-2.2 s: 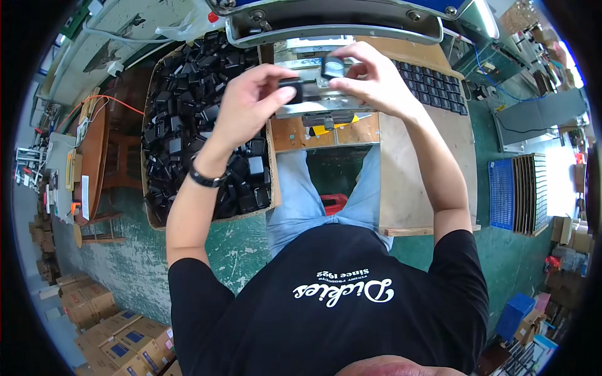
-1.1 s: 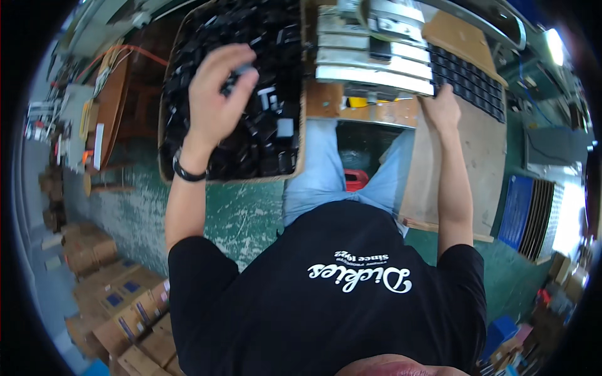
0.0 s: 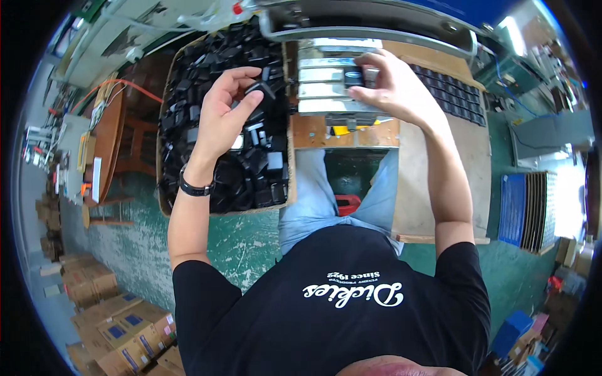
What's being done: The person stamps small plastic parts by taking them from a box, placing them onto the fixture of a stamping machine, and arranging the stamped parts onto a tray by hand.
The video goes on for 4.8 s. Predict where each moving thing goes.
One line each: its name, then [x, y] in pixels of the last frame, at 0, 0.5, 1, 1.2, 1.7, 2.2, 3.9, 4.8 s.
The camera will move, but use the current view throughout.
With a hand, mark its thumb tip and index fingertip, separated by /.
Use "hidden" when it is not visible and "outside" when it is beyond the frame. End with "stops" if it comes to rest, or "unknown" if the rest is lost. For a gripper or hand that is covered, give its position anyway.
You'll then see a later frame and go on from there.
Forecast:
small black square plastic cover: [354, 76] [445, 102] [424, 112] stops
small black square plastic cover: [261, 91] [352, 77] [352, 79] [352, 79] [352, 79] [352, 77] [437, 113] [437, 113]
small black square plastic cover: hidden hidden hidden hidden hidden [237, 101] [360, 79] [404, 63]
left hand: [259, 93]/[262, 74] [348, 73]/[354, 63] [346, 149]/[359, 112] [252, 109]/[257, 92] [223, 112]/[225, 95] [240, 100]/[242, 75] [237, 104]/[232, 98] [339, 80]/[343, 67]
right hand: [350, 91]/[359, 61] [436, 110]/[443, 99] [423, 120]/[426, 113] [425, 121]/[428, 115] [428, 110]/[430, 104] [353, 88]/[357, 64] [442, 122]/[445, 118] [390, 80]/[399, 57]

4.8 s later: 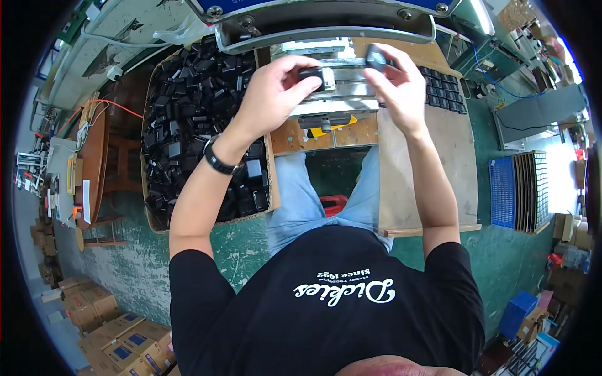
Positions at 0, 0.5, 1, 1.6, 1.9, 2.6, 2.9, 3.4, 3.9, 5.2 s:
small black square plastic cover: [376, 58] [434, 119] [427, 105] hidden hidden [426, 107] stops
small black square plastic cover: [310, 78] [318, 78] [326, 79] [326, 79] [323, 78] [445, 118] [441, 114] [444, 111] hidden hidden
small black square plastic cover: hidden hidden hidden [208, 118] [248, 85] [299, 80] [323, 79] [323, 79] [323, 79] [448, 112]
small black square plastic cover: hidden hidden hidden hidden hidden hidden hidden [231, 119] [232, 98] [323, 79]
left hand: [309, 82]/[313, 69] [329, 122]/[333, 91] [194, 123]/[190, 111] [218, 117]/[215, 114] [245, 98]/[244, 88] [333, 116]/[338, 79] [287, 138]/[289, 107] [227, 121]/[227, 113] [230, 101]/[234, 89] [220, 110]/[218, 95]
right hand: [361, 76]/[369, 52] [430, 124]/[431, 122] [428, 113]/[432, 110] [402, 88]/[401, 76] [327, 87]/[325, 64] [439, 120]/[443, 118] [436, 117]/[438, 117] [439, 115]/[442, 111] [351, 87]/[346, 69] [445, 121]/[445, 119]

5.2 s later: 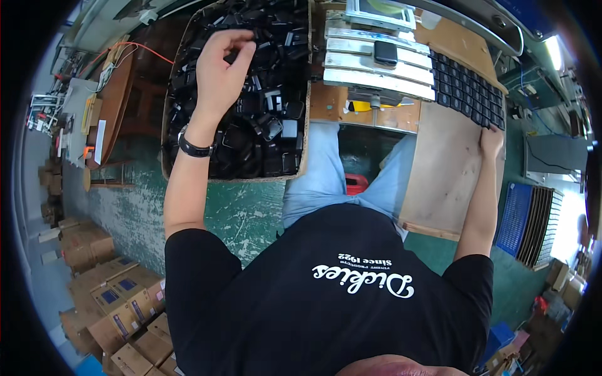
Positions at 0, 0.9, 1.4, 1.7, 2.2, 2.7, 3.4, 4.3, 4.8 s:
small black square plastic cover: [386, 53] [386, 53] [461, 67] [497, 129] hidden hidden hidden [491, 128] [491, 128]
small black square plastic cover: hidden [269, 52] [376, 43] [367, 50] [389, 53] [389, 53] [377, 52] [499, 139] [498, 133]
small black square plastic cover: hidden hidden hidden hidden hidden [302, 73] [321, 51] [382, 53] [382, 53]
left hand: [265, 59]/[266, 44] [271, 60]/[270, 47] [377, 47]/[380, 37] [382, 64]/[386, 46] [307, 72]/[315, 42] [300, 74]/[300, 64] [319, 59]/[324, 39] [352, 106]/[366, 67] [276, 77]/[280, 72]
right hand: [481, 131]/[481, 129] [408, 68]/[406, 48] [444, 77]/[456, 56] [488, 127]/[494, 124] [494, 133]/[493, 130] [485, 107]/[488, 99] [381, 64]/[386, 41] [496, 142]/[495, 145] [499, 139]/[503, 138]

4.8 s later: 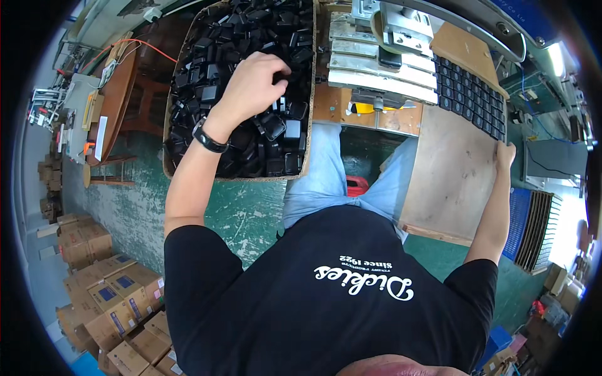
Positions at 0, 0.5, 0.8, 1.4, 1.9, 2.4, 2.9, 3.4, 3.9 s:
small black square plastic cover: [389, 58] [389, 58] [389, 55] [439, 118] [436, 113] stops
small black square plastic cover: [280, 77] [290, 62] [331, 52] [391, 58] [391, 58] [391, 58] [391, 58] [469, 84] [449, 118]
small black square plastic cover: hidden hidden hidden hidden hidden [264, 64] [295, 55] [390, 54] [392, 55]
left hand: [283, 77]/[287, 72] [290, 71]/[292, 62] [329, 54]/[335, 43] [390, 80]/[393, 53] [320, 103]/[323, 91] [262, 64]/[267, 55] [292, 58]/[294, 39] [383, 54]/[384, 36] [369, 129]/[389, 93]
right hand: [502, 146]/[505, 145] [435, 82]/[435, 61] [390, 71]/[390, 48] [433, 116]/[442, 120] [425, 110]/[442, 119] [443, 118]/[449, 117] [396, 72]/[399, 52] [462, 93]/[467, 80] [448, 129]/[449, 119]

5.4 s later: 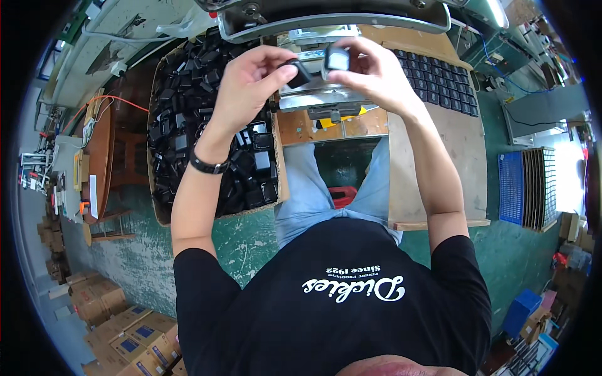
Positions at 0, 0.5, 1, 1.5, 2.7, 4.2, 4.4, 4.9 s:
small black square plastic cover: [338, 60] [438, 112] [425, 107] stops
small black square plastic cover: [295, 72] [334, 69] [334, 69] [334, 69] [450, 118] [433, 108] stops
small black square plastic cover: hidden hidden hidden hidden hidden [332, 69] [335, 61] [450, 116]
small black square plastic cover: hidden hidden hidden hidden hidden [263, 88] [293, 78] [313, 74]
left hand: [290, 73]/[295, 57] [338, 85]/[340, 67] [240, 99]/[238, 79] [248, 100]/[248, 93] [343, 88]/[341, 60] [260, 91]/[263, 74] [291, 82]/[295, 66] [343, 93]/[339, 58]
right hand: [338, 75]/[342, 48] [430, 117]/[435, 108] [429, 114]/[432, 108] [430, 111]/[434, 103] [443, 121]/[449, 119] [338, 80]/[338, 56] [332, 79]/[332, 51] [445, 119]/[451, 118]

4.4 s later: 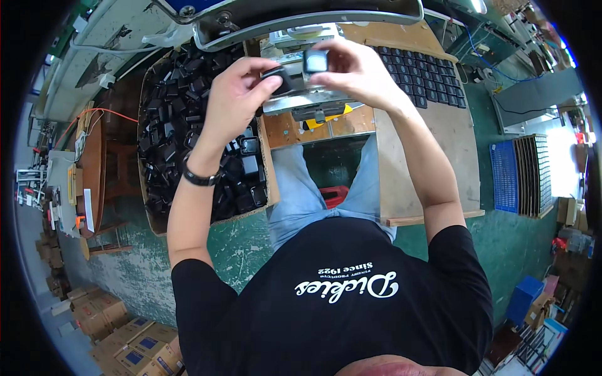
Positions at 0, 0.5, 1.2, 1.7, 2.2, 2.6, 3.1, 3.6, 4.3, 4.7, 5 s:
small black square plastic cover: [316, 61] [439, 109] [435, 105] stops
small black square plastic cover: [277, 81] [296, 75] [321, 69] [321, 69] [314, 70] [385, 53] [446, 110] [454, 113] [444, 106] [440, 108] [440, 108]
small black square plastic cover: hidden hidden hidden [196, 118] [208, 106] [289, 77] [313, 67] stops
left hand: [274, 84]/[277, 69] [326, 92]/[321, 58] [196, 94]/[189, 88] [205, 121]/[199, 108] [218, 113]/[216, 84] [283, 77]/[289, 60] [307, 69]/[318, 60] [322, 128]/[322, 88] [170, 124]/[166, 123] [190, 106]/[188, 114] [209, 95]/[208, 100]
right hand: [315, 80]/[313, 52] [433, 112]/[439, 111] [439, 115]/[443, 110] [417, 85]/[419, 70] [320, 78]/[319, 59] [371, 71]/[382, 45] [442, 113]/[447, 110] [443, 115]/[447, 110] [448, 108]/[450, 100] [345, 79]/[340, 54] [316, 81]/[316, 53]

